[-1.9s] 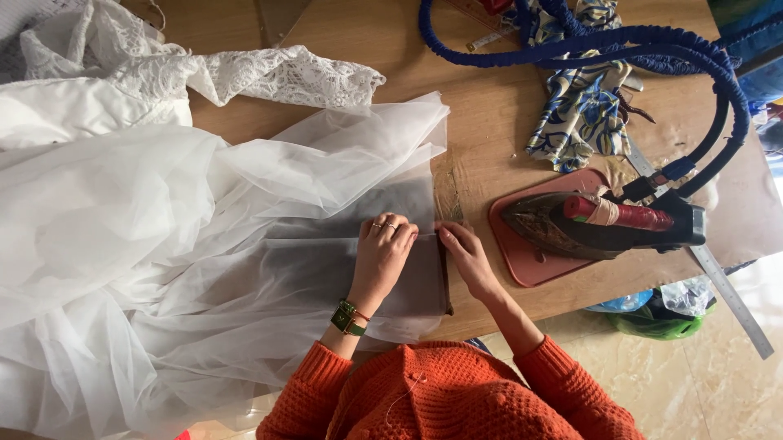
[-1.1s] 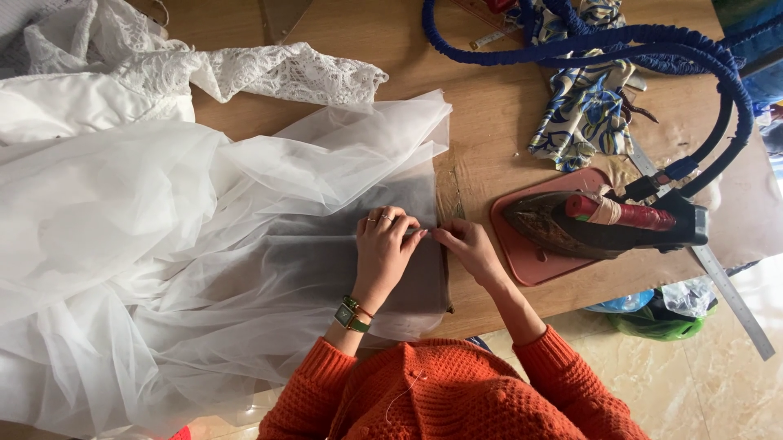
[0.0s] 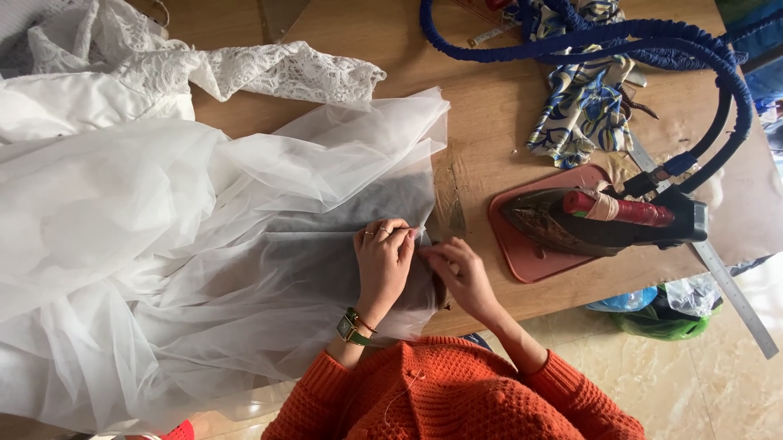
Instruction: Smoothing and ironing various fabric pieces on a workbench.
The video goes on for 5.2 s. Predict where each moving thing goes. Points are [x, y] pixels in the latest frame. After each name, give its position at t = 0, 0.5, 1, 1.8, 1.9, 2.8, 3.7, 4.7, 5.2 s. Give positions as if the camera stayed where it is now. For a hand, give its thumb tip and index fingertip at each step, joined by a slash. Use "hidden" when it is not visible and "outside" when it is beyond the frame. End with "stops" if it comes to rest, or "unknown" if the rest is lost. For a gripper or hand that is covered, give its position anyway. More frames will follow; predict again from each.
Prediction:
blue floral cloth: [581, 98] [581, 98] [581, 98] [581, 98] [581, 98] [581, 98] [588, 89] [557, 121] [634, 131]
left hand: [413, 235]/[414, 234] [432, 253]/[420, 233] [396, 247]/[390, 214] [394, 195]/[404, 182] [393, 186]/[400, 175] [396, 195]/[411, 182] [393, 191]/[412, 178] [391, 195]/[409, 184] [398, 185]/[407, 165]
right hand: [429, 257]/[423, 252] [455, 220]/[442, 211] [424, 255]/[424, 218] [424, 256]/[427, 212] [424, 256]/[427, 212] [426, 254]/[429, 210] [541, 128]/[540, 133] [641, 141]/[627, 150] [753, 65]/outside

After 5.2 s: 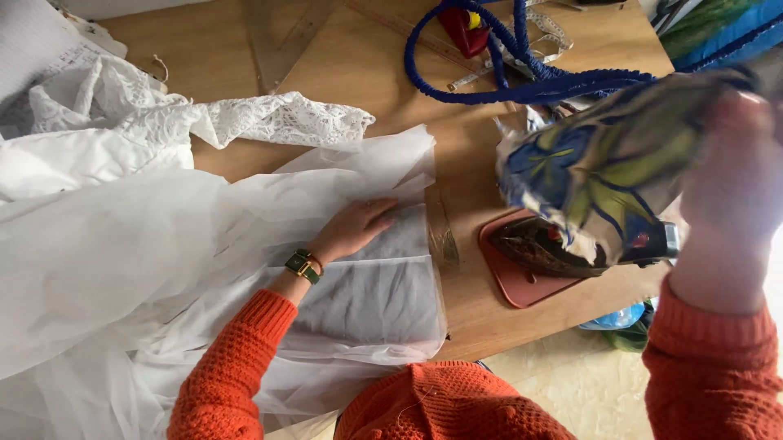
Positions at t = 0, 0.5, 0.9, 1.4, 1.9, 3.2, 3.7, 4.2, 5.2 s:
blue floral cloth: [606, 165] [496, 173] [479, 166] [527, 227] [551, 198] [486, 148] [429, 256] [433, 248] [446, 253]
left hand: [394, 218]/[400, 199] [458, 120]/[459, 119] [405, 87]/[412, 86] [407, 238]/[415, 233] [408, 225]/[422, 219] [353, 85]/[354, 85] [296, 295]/[294, 289] [421, 298]/[405, 255] [416, 307]/[393, 277]
right hand: [697, 107]/[741, 60] [492, 78]/[522, 69] [510, 128]/[519, 114] [600, 192]/[585, 208] [616, 169]/[616, 165] [581, 134]/[578, 124] [470, 355]/[451, 336] [410, 203]/[405, 199] [407, 329]/[408, 326]

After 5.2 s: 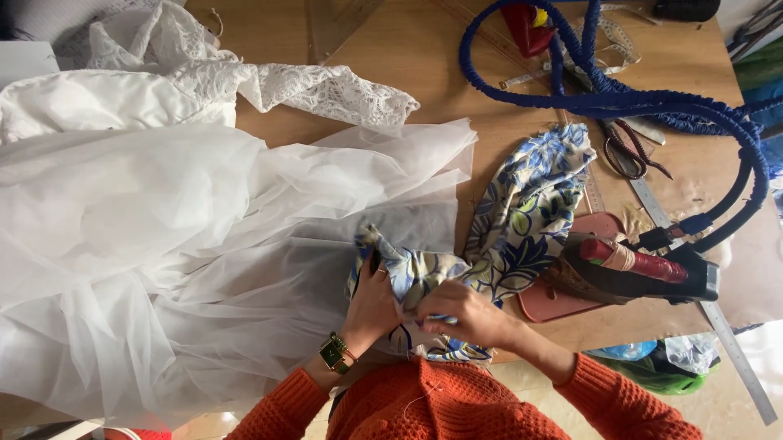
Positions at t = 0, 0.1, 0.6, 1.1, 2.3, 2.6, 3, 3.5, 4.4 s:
steam iron with red handle and blue hose: [625, 270] [625, 270] [625, 270] [625, 270] [625, 270] [625, 270] [625, 270] [632, 283] [472, 288]
left hand: [431, 302]/[413, 269] [431, 294]/[417, 266] [430, 301]/[405, 270] [429, 275]/[396, 271] [422, 273]/[406, 206] [385, 250]/[367, 211] [426, 285]/[414, 238] [426, 289]/[412, 238] [371, 263]/[369, 229]
right hand: [420, 322]/[421, 320] [433, 267]/[441, 266] [439, 214]/[420, 200] [442, 213]/[423, 199] [408, 293]/[401, 246] [411, 292]/[402, 247] [445, 286]/[441, 249] [604, 275]/[616, 260] [445, 271]/[464, 239]

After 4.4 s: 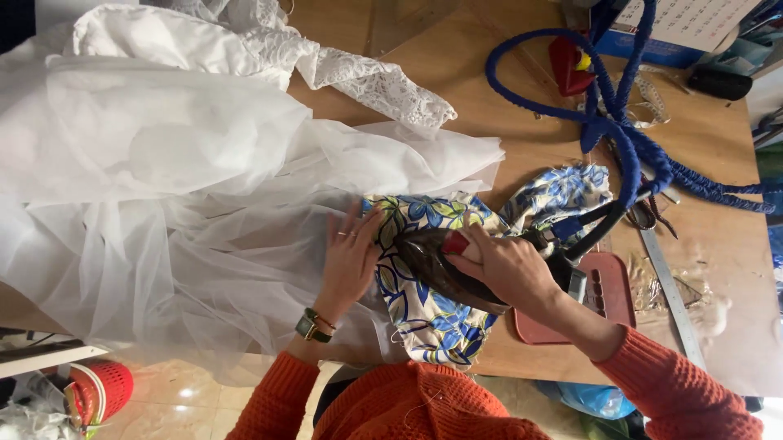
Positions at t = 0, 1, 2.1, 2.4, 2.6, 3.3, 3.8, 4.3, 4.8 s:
blue floral cloth: [462, 226] [462, 226] [462, 226] [451, 272] [455, 261] [472, 247] stops
steam iron with red handle and blue hose: [477, 266] [490, 266] [439, 246] [436, 244] [440, 244] [464, 252] [473, 256] [618, 313] [625, 316]
left hand: [380, 240]/[385, 207] [345, 221]/[361, 206] [342, 213]/[354, 206] [361, 204]/[344, 201] [357, 208]/[339, 200] [223, 184]/[208, 168] [359, 207]/[372, 185] [367, 212]/[370, 197] [376, 213]/[375, 208]
right hand: [449, 260]/[472, 235] [467, 258]/[492, 235] [406, 234]/[425, 205] [399, 237]/[421, 203] [402, 235]/[424, 207] [430, 248]/[446, 216] [445, 254]/[462, 233] [599, 286]/[601, 288] [571, 271]/[593, 240]

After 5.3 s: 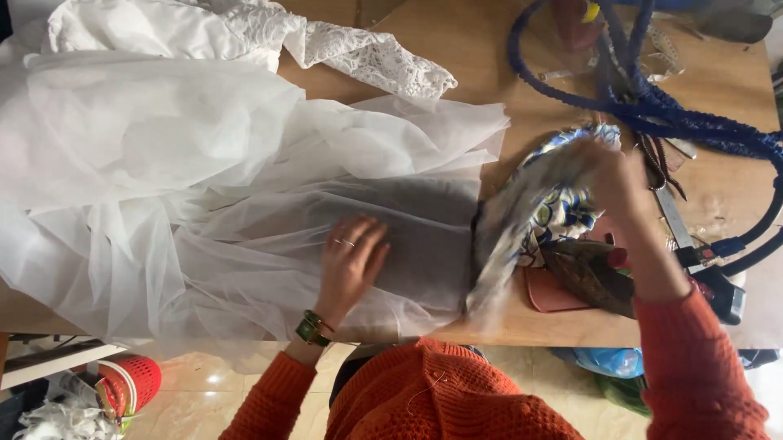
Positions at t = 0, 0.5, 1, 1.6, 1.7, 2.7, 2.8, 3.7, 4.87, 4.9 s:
white tulle and lace dress: [262, 187] [262, 187] [262, 187] [262, 187] [262, 187] [252, 195] [252, 197] [203, 184] [241, 198] [240, 198]
blue floral cloth: [538, 210] [553, 184] stops
left hand: [389, 248]/[389, 228] [375, 231]/[374, 203] [370, 237]/[362, 197] [443, 324]/[433, 282] [441, 325]/[432, 289] [401, 307]/[406, 303] [403, 307]/[404, 296] [202, 236]/[202, 224] [438, 350]/[433, 313] [437, 339]/[431, 310]
right hand: [569, 160]/[556, 166] [440, 243]/[442, 205] [450, 252]/[453, 215] [481, 247]/[482, 227] [482, 247]/[479, 236] [475, 206]/[465, 191] [470, 199]/[463, 190] [386, 66]/[388, 73] [473, 164]/[466, 158] [474, 168]/[467, 161]

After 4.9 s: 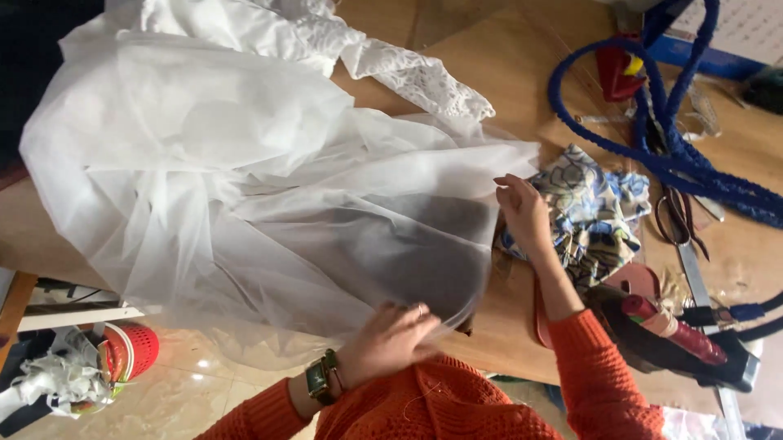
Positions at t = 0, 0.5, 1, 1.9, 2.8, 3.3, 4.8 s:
left hand: [440, 348]/[438, 320] [402, 245]/[411, 212] [413, 266]/[414, 237] [427, 305]/[431, 299] [415, 302]/[415, 297] [434, 346]/[428, 342] [305, 140]/[292, 139]
right hand: [500, 191]/[494, 183] [424, 296]/[425, 253] [479, 304]/[484, 279] [462, 315]/[452, 308] [465, 303]/[471, 281] [449, 279]/[453, 278] [482, 193]/[486, 200]

